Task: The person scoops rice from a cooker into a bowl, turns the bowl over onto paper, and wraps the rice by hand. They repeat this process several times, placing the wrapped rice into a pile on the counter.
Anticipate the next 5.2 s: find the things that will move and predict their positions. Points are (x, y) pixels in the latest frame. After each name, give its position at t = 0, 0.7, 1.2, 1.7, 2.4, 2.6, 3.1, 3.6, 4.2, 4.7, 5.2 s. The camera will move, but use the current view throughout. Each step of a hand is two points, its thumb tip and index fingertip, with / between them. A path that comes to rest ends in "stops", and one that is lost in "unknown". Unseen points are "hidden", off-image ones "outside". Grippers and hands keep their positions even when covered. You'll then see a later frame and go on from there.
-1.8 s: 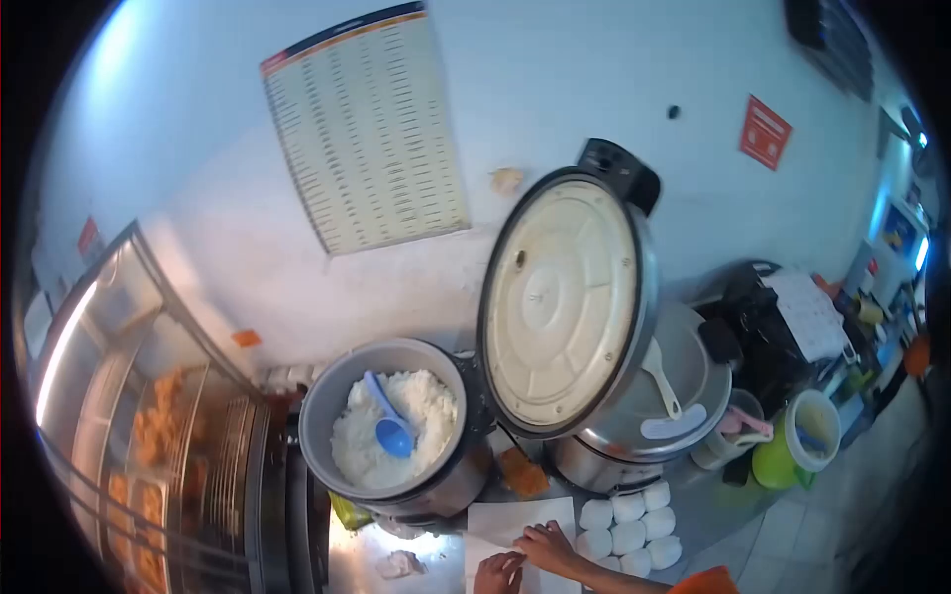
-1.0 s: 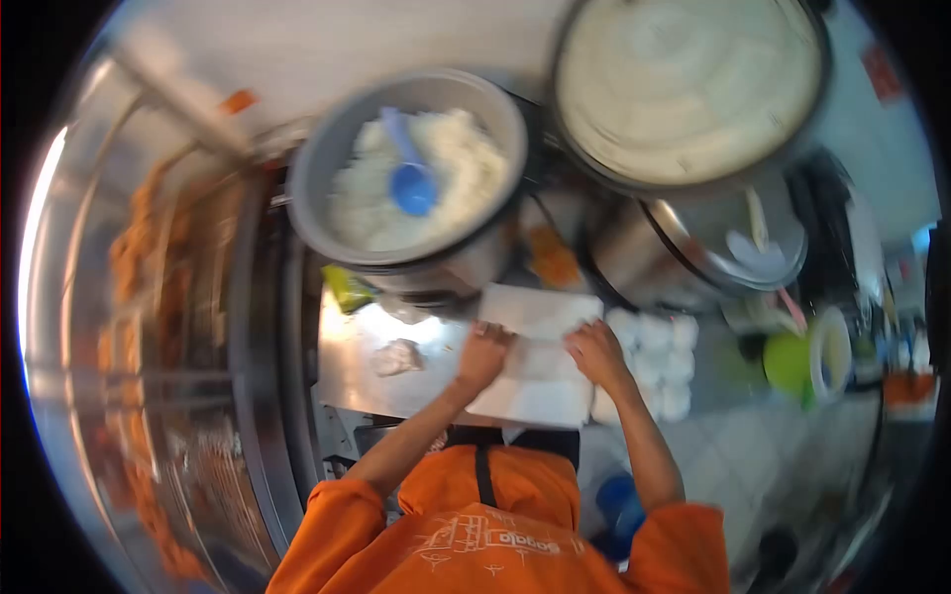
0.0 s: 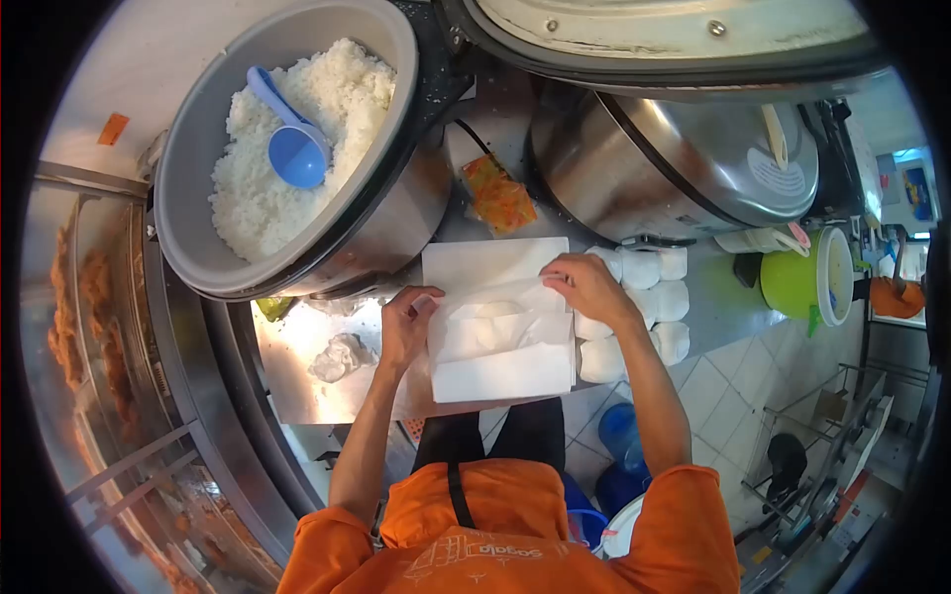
white paper wrapper with rice: (495, 319) (495, 316) (497, 321) (500, 314) (487, 322) (489, 321) (482, 314) (469, 315) (639, 344) (667, 257) (691, 262)
left hand: (439, 301)/(438, 293) (463, 307)/(472, 289) (470, 365)/(476, 343) (462, 343)/(455, 326) (469, 339)/(468, 337) (475, 356)/(468, 331) (487, 377)/(485, 351) (474, 367)/(465, 340) (679, 364)/(666, 341) (574, 370)/(558, 352) (398, 382)/(391, 365)
right hand: (550, 286)/(545, 272) (526, 295)/(518, 293) (537, 356)/(530, 324) (538, 321)/(536, 311) (532, 324)/(530, 320) (532, 336)/(528, 319) (482, 302)/(513, 285) (499, 315)/(514, 291) (721, 328)/(697, 317) (706, 246)/(707, 244) (699, 266)/(709, 252)

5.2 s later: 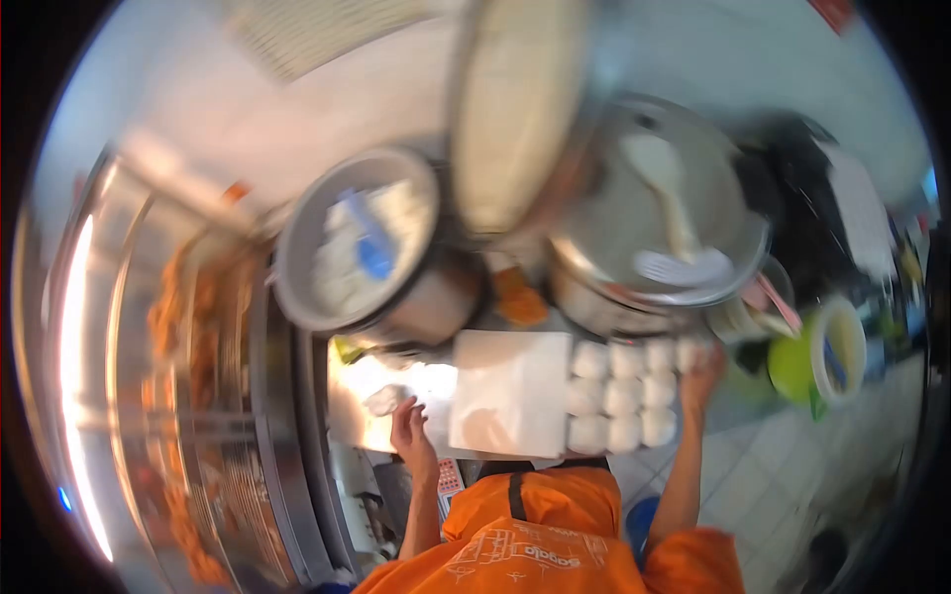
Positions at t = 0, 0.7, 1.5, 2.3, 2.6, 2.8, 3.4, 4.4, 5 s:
blue plastic rice scoop: (373, 252) (375, 256) (371, 216) (382, 284) (381, 307) (372, 304) (346, 303) (533, 349) (525, 385)
left hand: (415, 411)/(413, 400) (313, 341)/(312, 329) (298, 318)/(298, 299) (304, 322)/(309, 301) unknown
right hand: (690, 357)/(702, 343) (348, 208)/(348, 195) (359, 228)/(364, 209) (356, 271)/(362, 256) (347, 285)/(355, 280) (341, 291)/(352, 285) (323, 306)/(335, 308) (515, 382)/(515, 361) (523, 420)/(520, 387)

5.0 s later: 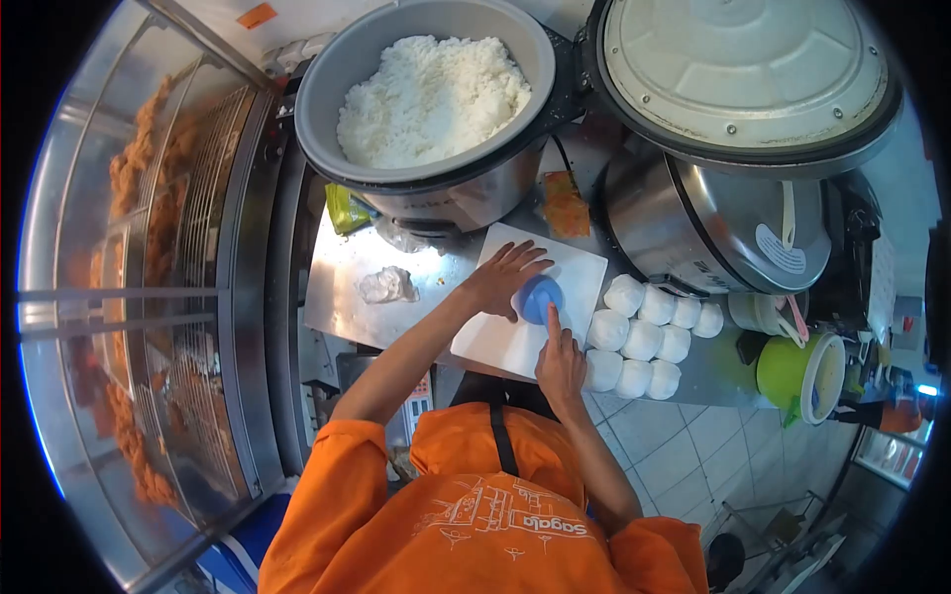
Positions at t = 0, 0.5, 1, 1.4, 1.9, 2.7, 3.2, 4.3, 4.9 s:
blue plastic rice scoop: (539, 300) (533, 316) (543, 303) (586, 193) (425, 117) stops
left hand: (508, 316)/(542, 261) (497, 323)/(543, 262) (495, 317)/(539, 254) (396, 330)/(395, 314) (482, 357)/(493, 339) (497, 318)/(501, 310) (520, 338)/(537, 316) (515, 305)/(533, 288) (449, 283)/(462, 276)
right hand: (545, 340)/(555, 304) (519, 327)/(544, 300) (521, 319)/(547, 289) (493, 231)/(559, 171) (517, 354)/(522, 342) (539, 330)/(547, 327) (545, 300)/(555, 299) (550, 308)/(546, 288) (554, 322)/(550, 315)

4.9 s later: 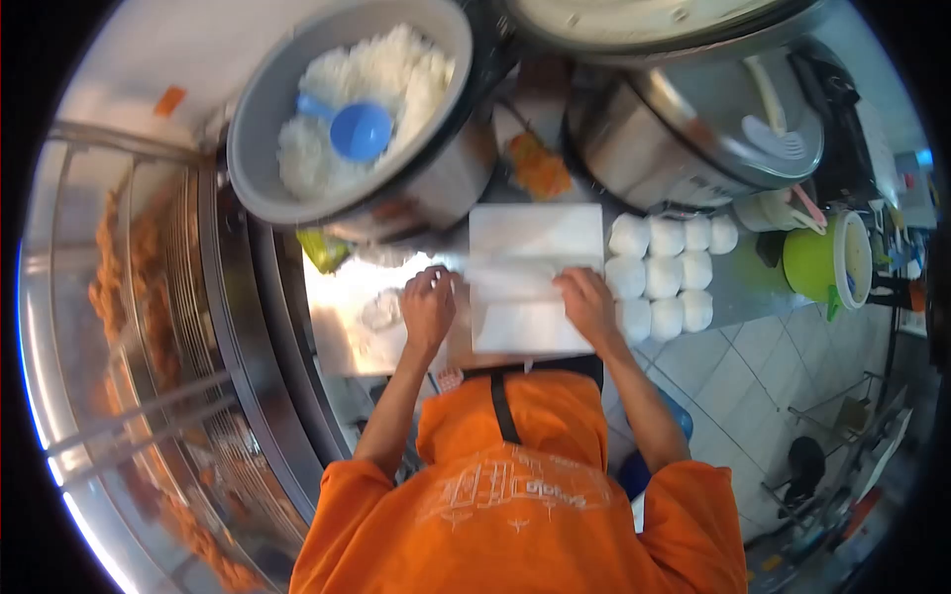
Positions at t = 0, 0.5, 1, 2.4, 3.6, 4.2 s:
white paper wrapper with rice: (520, 279) (520, 279) (534, 285) (535, 279) (675, 280) (717, 269)
left hand: (446, 285)/(456, 274) (463, 272)/(467, 259) (510, 302)/(513, 272) (509, 311)/(511, 280) (690, 301)/(683, 284) (649, 329)/(643, 308)
right hand: (566, 288)/(559, 283) (569, 286)/(561, 281) (566, 302)/(562, 285) (560, 296)/(565, 274) (732, 285)/(730, 269) (734, 264)/(748, 262)

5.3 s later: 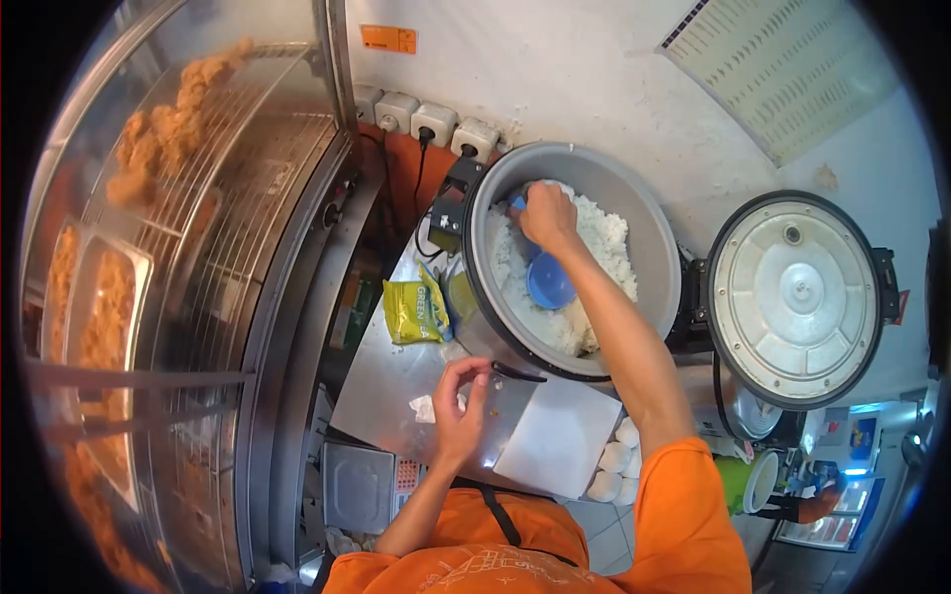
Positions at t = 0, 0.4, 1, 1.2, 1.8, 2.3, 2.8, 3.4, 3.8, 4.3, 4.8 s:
blue plastic rice scoop: (548, 278) (581, 299) (558, 219) (526, 236) (495, 288) (492, 291) (492, 291) (500, 299) (545, 295) (618, 426) (548, 432)
left hand: (485, 375)/(484, 363) (461, 332)/(455, 311) (493, 342)/(462, 282) (486, 345)/(466, 282) (494, 351)/(461, 279) (488, 358)/(461, 280) (491, 361)/(462, 278) (486, 360)/(467, 280) (464, 356)/(450, 326) (521, 446)/(528, 437) (537, 464)/(566, 411)
right hand: (515, 210)/(530, 203) (621, 278)/(628, 244) (592, 240)/(593, 222) (565, 253)/(566, 243) (548, 303)/(552, 301) (545, 320)/(554, 333) (536, 319)/(543, 326) (531, 310)/(556, 317) (620, 313)/(598, 312) (640, 458)/(651, 437) (580, 471)/(582, 448)

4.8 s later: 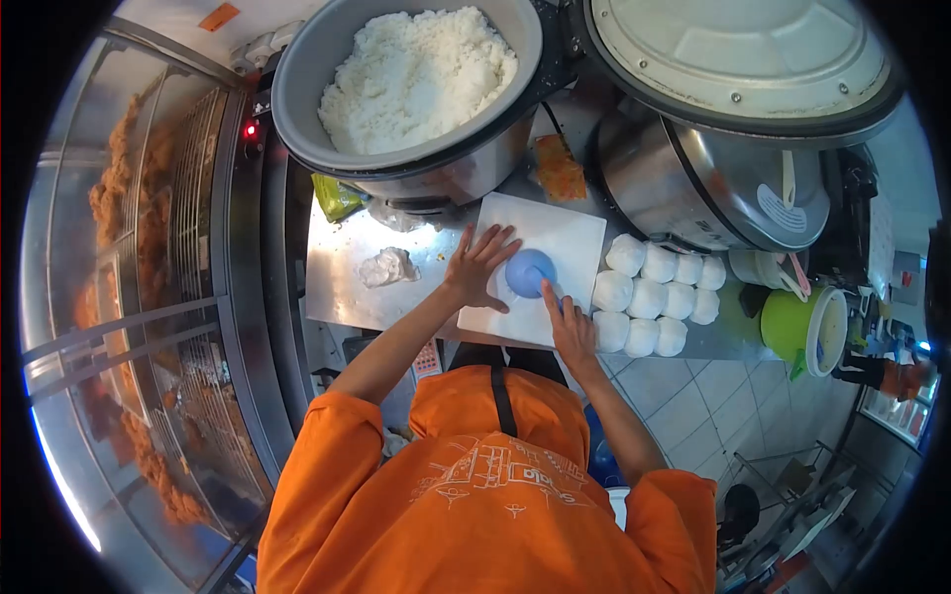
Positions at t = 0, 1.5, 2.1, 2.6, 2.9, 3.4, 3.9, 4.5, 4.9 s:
blue plastic rice scoop: (530, 273) (409, 89) stops
white paper wrapper with rice: (532, 272) (525, 274) (537, 269) (523, 241) (518, 243) (519, 258) (515, 266) (544, 263) (539, 269)
left hand: (505, 310)/(520, 239) (499, 288)/(499, 284) (533, 317)/(534, 275) (545, 294)/(530, 261) (530, 284)/(531, 264) (499, 248)/(507, 215) (465, 256)/(471, 237) (534, 259)/(544, 247) (534, 282)/(545, 273)
right hand: (564, 313)/(548, 281) (534, 316)/(548, 291) (569, 255)/(573, 253) (546, 240)/(546, 226) (543, 244)/(541, 228) (544, 282)/(538, 266) (559, 273)/(551, 251) (549, 304)/(553, 282) (545, 300)/(551, 279)

